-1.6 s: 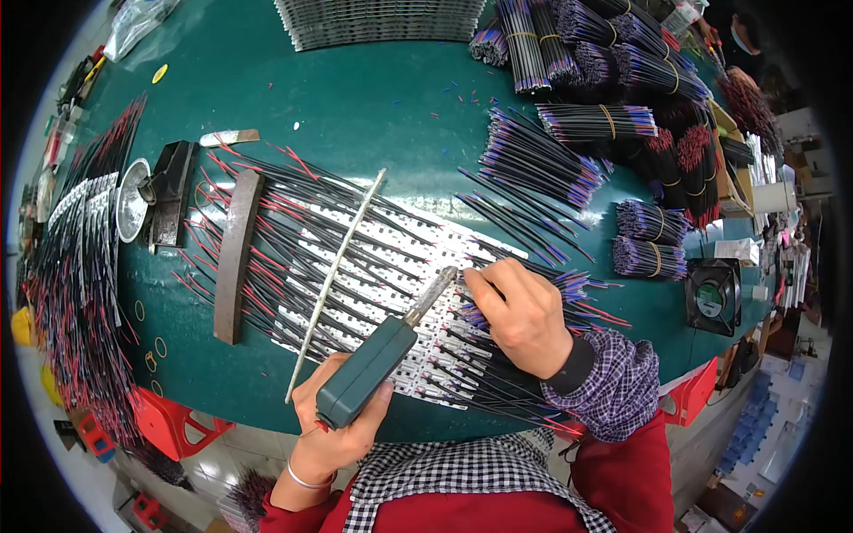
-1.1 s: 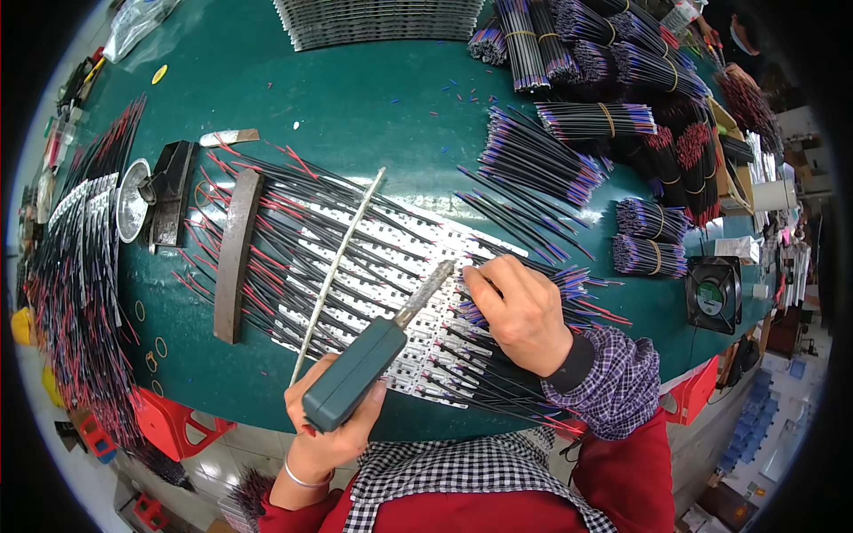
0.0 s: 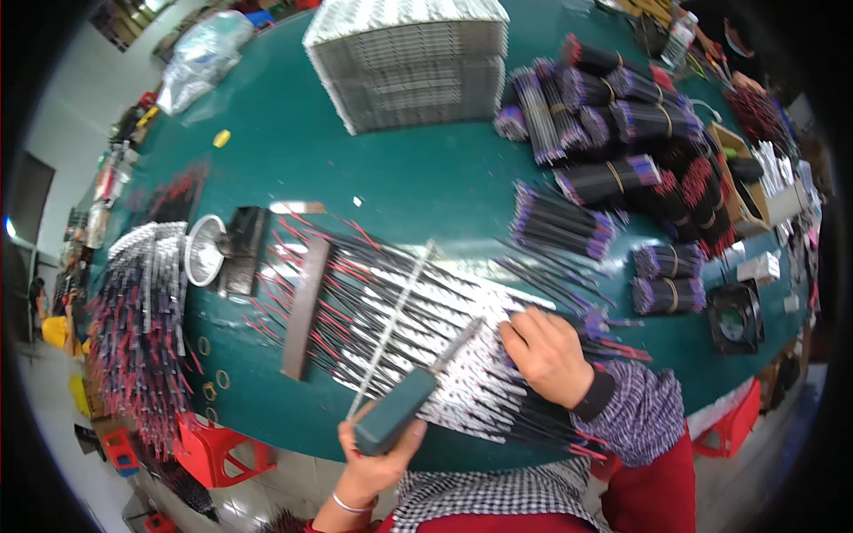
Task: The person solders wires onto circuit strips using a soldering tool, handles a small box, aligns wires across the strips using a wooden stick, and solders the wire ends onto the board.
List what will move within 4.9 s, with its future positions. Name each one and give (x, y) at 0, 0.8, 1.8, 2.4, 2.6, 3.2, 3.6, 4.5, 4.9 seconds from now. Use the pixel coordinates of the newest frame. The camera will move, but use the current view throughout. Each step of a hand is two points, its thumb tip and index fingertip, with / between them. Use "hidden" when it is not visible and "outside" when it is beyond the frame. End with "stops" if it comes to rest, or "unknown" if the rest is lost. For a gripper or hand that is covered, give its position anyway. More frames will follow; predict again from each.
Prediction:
green soldering gun: (404, 402) (412, 414) (407, 421) (420, 422) (414, 419) (126, 436) (343, 421) (415, 425) (404, 431)
handful of black wires with purple tips: (590, 324) (510, 373) (506, 374) (502, 381) (500, 381) (638, 376) (515, 379) (502, 387) (502, 387)
left hand: (420, 424)/(405, 412) (420, 437)/(414, 419) (416, 445)/(410, 428) (427, 440)/(419, 429) (412, 443)/(404, 433) (164, 462)/(141, 429) (367, 455)/(343, 411) (422, 446)/(414, 432) (415, 452)/(407, 432)
right hand: (513, 348)/(508, 334) (521, 360)/(505, 338) (511, 363)/(504, 342) (508, 368)/(501, 345) (505, 366)/(498, 344) (619, 336)/(600, 287) (525, 366)/(501, 340) (506, 374)/(499, 355) (507, 372)/(500, 357)

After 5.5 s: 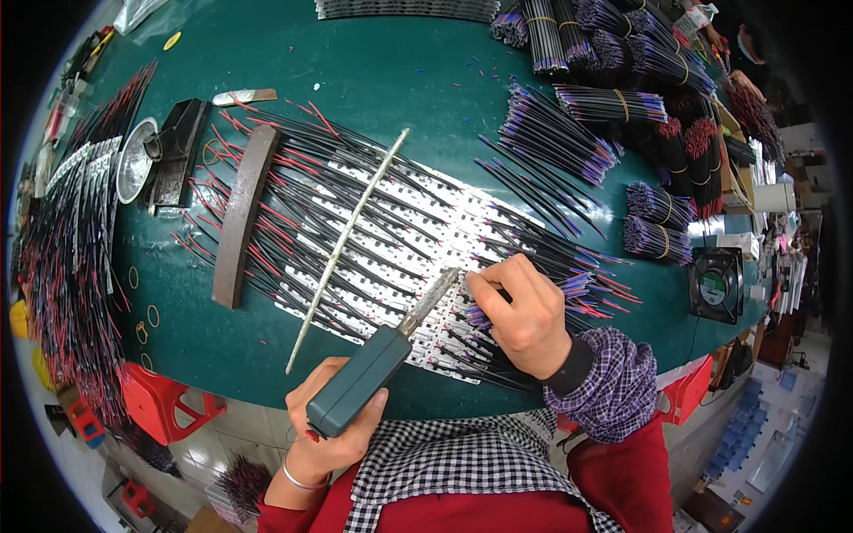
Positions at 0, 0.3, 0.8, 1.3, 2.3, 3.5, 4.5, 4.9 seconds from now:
green soldering gun: (369, 369) (375, 365) (369, 372) (379, 375) (350, 387) (361, 391) (352, 394) (333, 401)
handful of black wires with purple tips: (481, 317) (480, 319) (480, 318) (476, 322) (478, 331) (468, 330) (465, 340) (487, 355)
left hand: (382, 395)/(371, 374) (384, 391)/(373, 373) (380, 399)/(369, 378) (382, 401)/(371, 383) (366, 408)/(353, 382) (374, 416)/(364, 401) (371, 425)/(358, 404) (361, 429)/(340, 395)
right hand: (486, 301)/(478, 279) (484, 302)/(478, 279) (484, 302)/(479, 281) (483, 306)/(474, 280) (485, 318)/(474, 288) (479, 319)/(471, 294) (474, 326)/(469, 300) (491, 338)/(469, 298)

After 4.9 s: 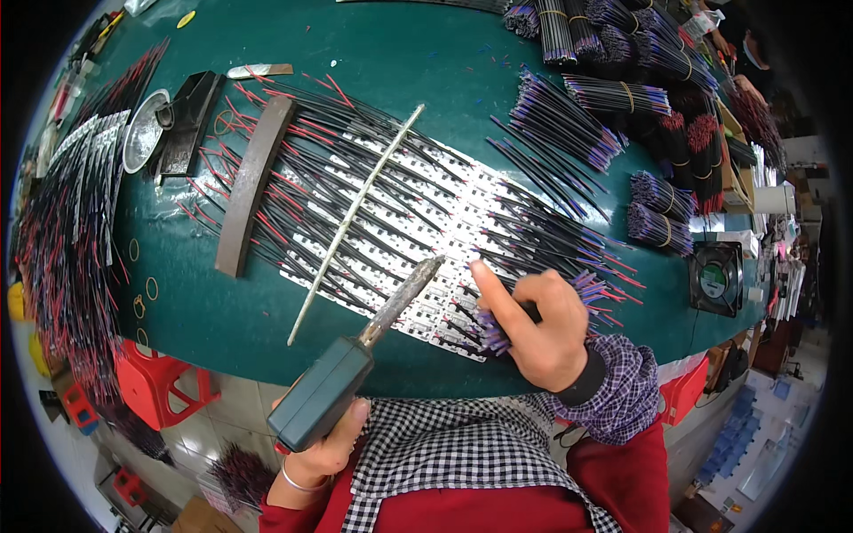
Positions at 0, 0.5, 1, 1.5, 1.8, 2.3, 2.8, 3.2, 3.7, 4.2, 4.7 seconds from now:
green soldering gun: (335, 377) (361, 379) (368, 375) (363, 382) (368, 384) (368, 379) (343, 386) (333, 383) (329, 383) (352, 391) (366, 396)
handful of black wires with purple tips: (494, 329) (477, 328) (472, 327) (479, 329) (482, 328) (485, 319) (483, 322) (485, 340) (480, 337) (473, 336) (468, 337)
left hand: (362, 407)/(341, 371) (375, 405)/(366, 383) (378, 399)/(370, 382) (375, 407)/(366, 385) (376, 407)/(366, 392) (378, 403)/(367, 388) (365, 409)/(353, 385) (359, 416)/(340, 377) (356, 415)/(334, 375) (369, 413)/(358, 393) (377, 415)/(369, 402)
right hand: (497, 314)/(478, 269) (490, 310)/(471, 279) (478, 311)/(472, 283) (480, 309)/(473, 285) (481, 310)/(470, 288) (494, 304)/(473, 289) (484, 310)/(473, 291) (484, 314)/(468, 274) (479, 321)/(461, 283) (479, 327)/(467, 297) (474, 325)/(464, 298)

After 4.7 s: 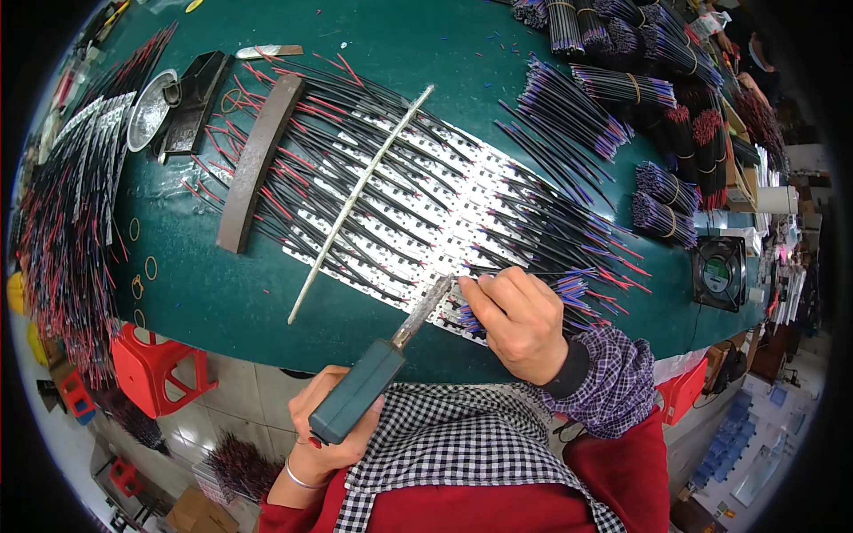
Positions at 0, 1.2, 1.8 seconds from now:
green soldering gun: (367, 380) (349, 390) (331, 388)
handful of black wires with purple tips: (473, 321) (465, 326) (481, 341)
left hand: (378, 400)/(370, 387) (369, 412)/(358, 392) (357, 409)/(343, 384)

